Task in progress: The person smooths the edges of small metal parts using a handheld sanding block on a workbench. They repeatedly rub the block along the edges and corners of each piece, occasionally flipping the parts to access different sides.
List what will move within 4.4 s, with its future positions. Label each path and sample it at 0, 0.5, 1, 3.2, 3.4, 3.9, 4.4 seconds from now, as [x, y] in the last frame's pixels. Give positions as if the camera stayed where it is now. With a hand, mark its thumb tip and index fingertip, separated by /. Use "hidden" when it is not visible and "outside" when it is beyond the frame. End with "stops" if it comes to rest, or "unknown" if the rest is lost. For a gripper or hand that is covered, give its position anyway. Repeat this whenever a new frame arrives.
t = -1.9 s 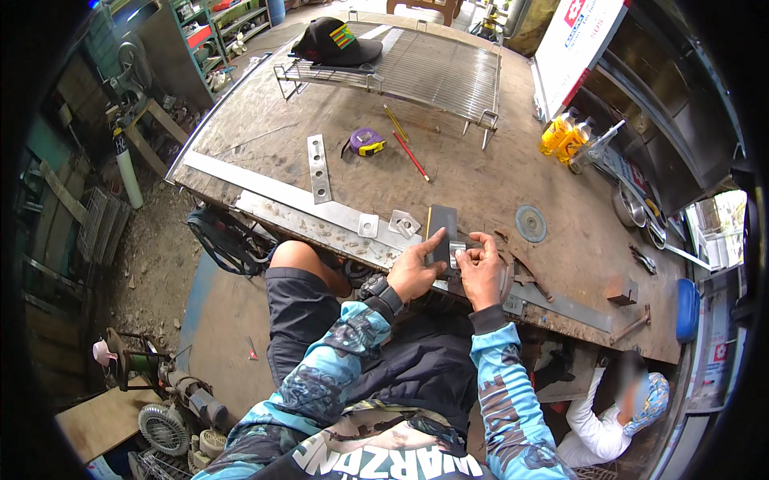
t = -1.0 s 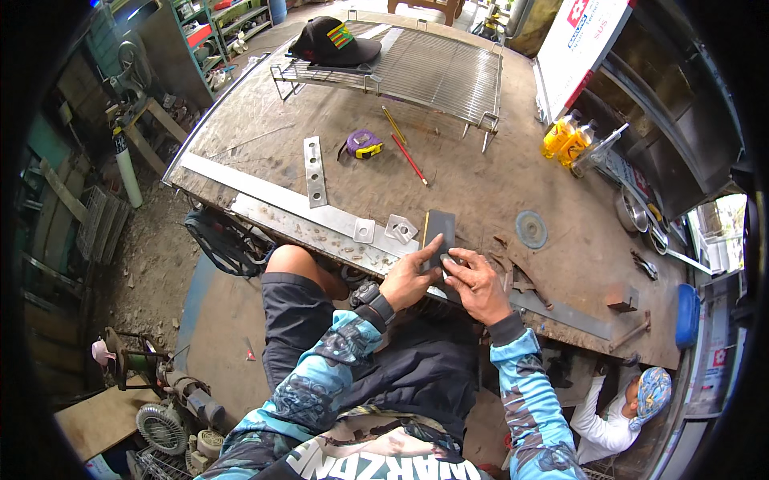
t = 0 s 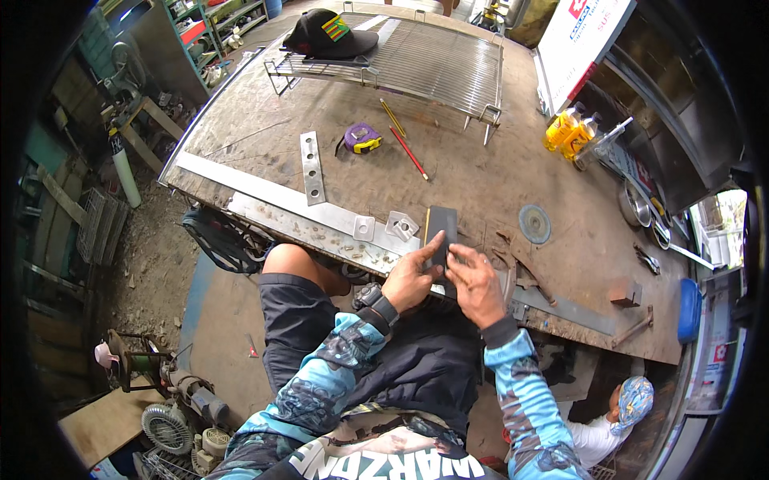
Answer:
right hand: [450, 272]/[449, 258] [451, 276]/[448, 261] [452, 274]/[451, 262] [449, 251]/[448, 240] [449, 268]/[446, 256] [454, 278]/[452, 265] [451, 261]/[450, 247]

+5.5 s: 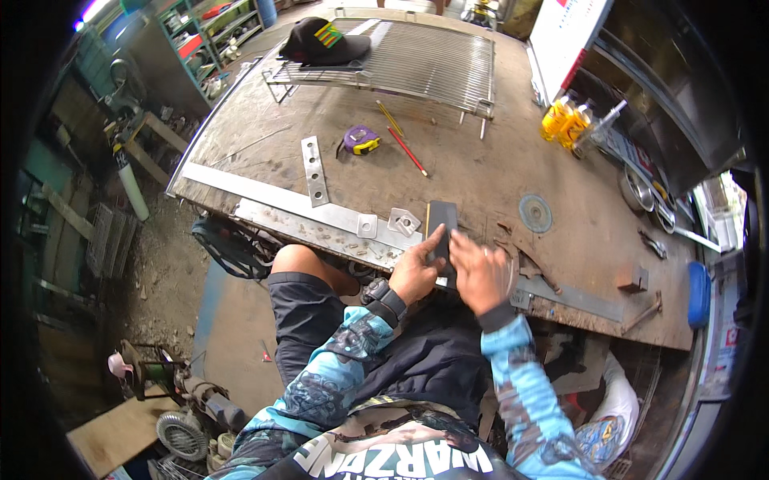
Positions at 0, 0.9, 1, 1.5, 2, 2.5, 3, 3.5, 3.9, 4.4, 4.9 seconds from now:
dark gray sanding pad: [441, 233] [444, 232] [443, 232] [442, 229] [442, 232] [445, 235] [444, 234] [443, 227] [462, 237] [476, 257] [476, 232]
square metal plate with hole: hidden hidden hidden hidden [454, 263] [483, 246] [476, 250] [446, 239] [414, 237] [423, 239] [417, 229]
left hand: [440, 264]/[441, 229] [443, 266]/[443, 230] [442, 266]/[441, 230] [445, 262]/[444, 228] [443, 262]/[441, 227] [444, 261]/[443, 227] [445, 260]/[444, 226] [440, 245]/[444, 245] [410, 245]/[413, 239] [418, 247]/[419, 239] [432, 246]/[433, 236]
right hand: [456, 259]/[452, 247] [457, 266]/[454, 254] [456, 255]/[454, 243] [456, 236]/[453, 223] [454, 279]/[452, 256] [499, 252]/[490, 246] [485, 255]/[487, 238] [458, 237]/[460, 219] [459, 254]/[477, 243] [481, 232]/[480, 226] [473, 254]/[471, 249]

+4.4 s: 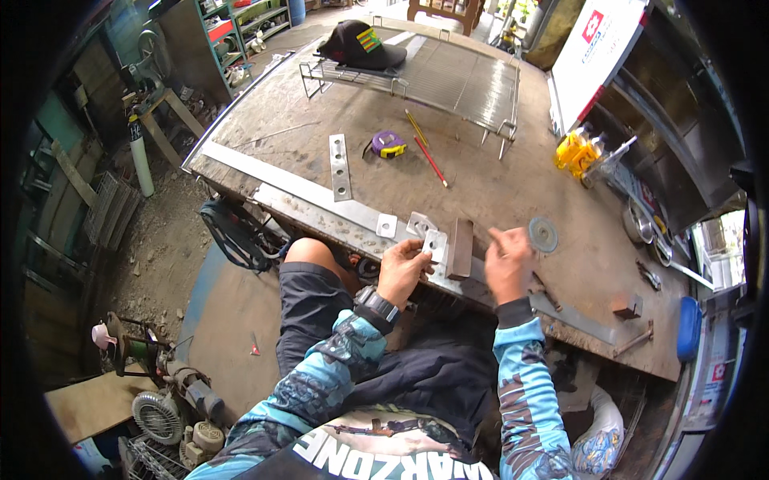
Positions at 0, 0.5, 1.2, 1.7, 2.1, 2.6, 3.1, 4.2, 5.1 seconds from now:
dark gray sanding pad: [483, 266] [486, 243] [468, 259] [527, 294] [580, 302] [588, 306] [559, 287] [590, 307] [535, 260]
square metal plate with hole: [434, 246] [435, 238] [435, 262] [507, 296] [557, 321] [569, 325] [538, 309] [568, 330] [515, 276]
left hand: [429, 254]/[430, 246] [443, 253]/[444, 244] [423, 279]/[425, 278] [356, 295]/[360, 288] [338, 309]/[342, 300] [356, 309]/[360, 296] [391, 334]/[397, 326] [346, 335]/[344, 330] [431, 294]/[424, 283]
right hand: [490, 244]/[489, 238] [482, 263]/[479, 258] [465, 283]/[465, 272] [515, 314]/[511, 305] [573, 323]/[575, 314] [587, 327]/[588, 318] [560, 309]/[559, 301] [584, 331]/[583, 319] [533, 277]/[538, 269]

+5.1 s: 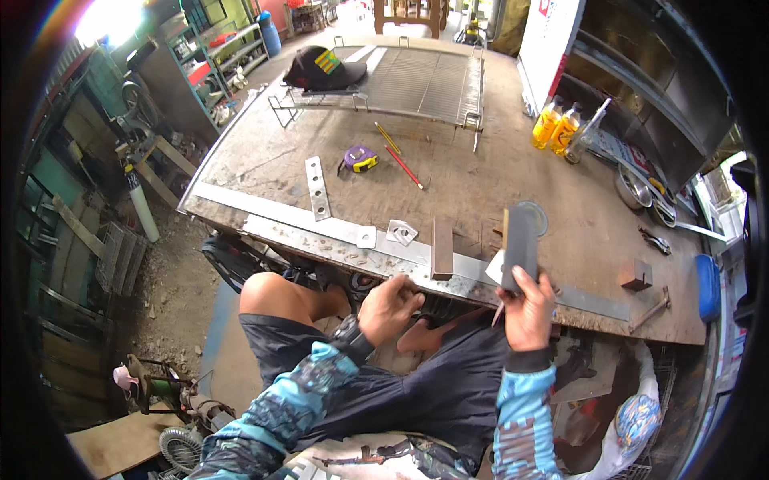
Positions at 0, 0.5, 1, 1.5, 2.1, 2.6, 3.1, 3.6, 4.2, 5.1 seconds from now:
dark gray sanding pad: [520, 248] [537, 278] [476, 262] [526, 267] [505, 260] [478, 253] [504, 278] [466, 269] [460, 287] [457, 291]
square metal plate with hole: [497, 268] [511, 296] [451, 271] [436, 258] [439, 254] [437, 249] [437, 249] [441, 256] stops
left hand: [420, 297]/[413, 288] [415, 340]/[410, 343] [443, 284]/[448, 278] [432, 263]/[432, 262] [451, 261]/[444, 244] [452, 265]/[456, 267] [448, 270]/[445, 267] [443, 259]/[432, 267] [444, 263]/[436, 271] [442, 265]/[429, 276]
right hand: [520, 267]/[526, 258] [532, 301]/[540, 288] [475, 280]/[481, 271] [514, 285]/[525, 269] [506, 264]/[507, 253] [514, 251]/[520, 235] [508, 251]/[513, 240] [456, 263]/[475, 249] [452, 267]/[464, 263] [452, 269]/[464, 265]

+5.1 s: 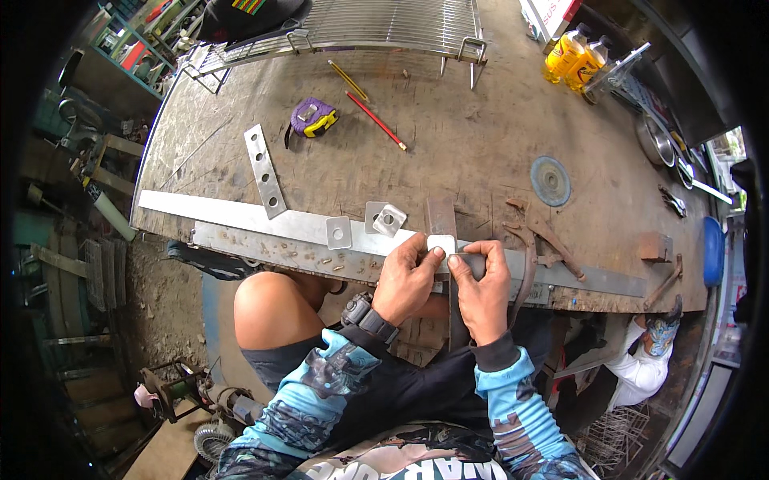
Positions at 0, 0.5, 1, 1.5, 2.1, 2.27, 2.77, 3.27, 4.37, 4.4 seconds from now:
dark gray sanding pad: [463, 286] [459, 265] [457, 286] [459, 276] [457, 286] [458, 266] [455, 277] [460, 286] [456, 279] [455, 268]
right hand: [454, 256]/[469, 248] [452, 226]/[467, 219] [449, 258]/[463, 251] [453, 233]/[469, 226] [452, 256]/[468, 249] [451, 230]/[466, 222] [448, 243]/[463, 235] [449, 252]/[464, 244] [447, 242]/[462, 235] [447, 231]/[462, 224]

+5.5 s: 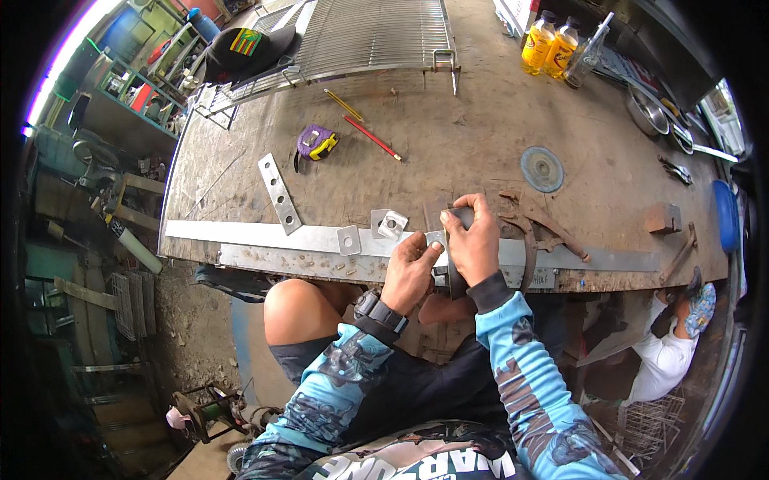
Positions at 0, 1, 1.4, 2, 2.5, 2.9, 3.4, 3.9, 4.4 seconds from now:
dark gray sanding pad: [454, 248] [455, 257] [453, 250] [459, 275] [453, 248] [452, 256] [464, 281] [487, 300] [506, 317]
left hand: [439, 242]/[429, 258] [441, 242]/[433, 258] [441, 243]/[435, 258] [444, 245]/[434, 259] [443, 244]/[433, 259] [441, 241]/[432, 256] [449, 242]/[443, 251] [445, 237]/[441, 254] [498, 344]/[499, 342]
right hand: [448, 216]/[463, 209] [445, 224]/[460, 216] [446, 217]/[459, 210] [453, 247]/[465, 239] [445, 214]/[458, 207] [445, 226]/[457, 217] [457, 251]/[470, 243] [492, 254]/[500, 249] [543, 266]/[510, 257]

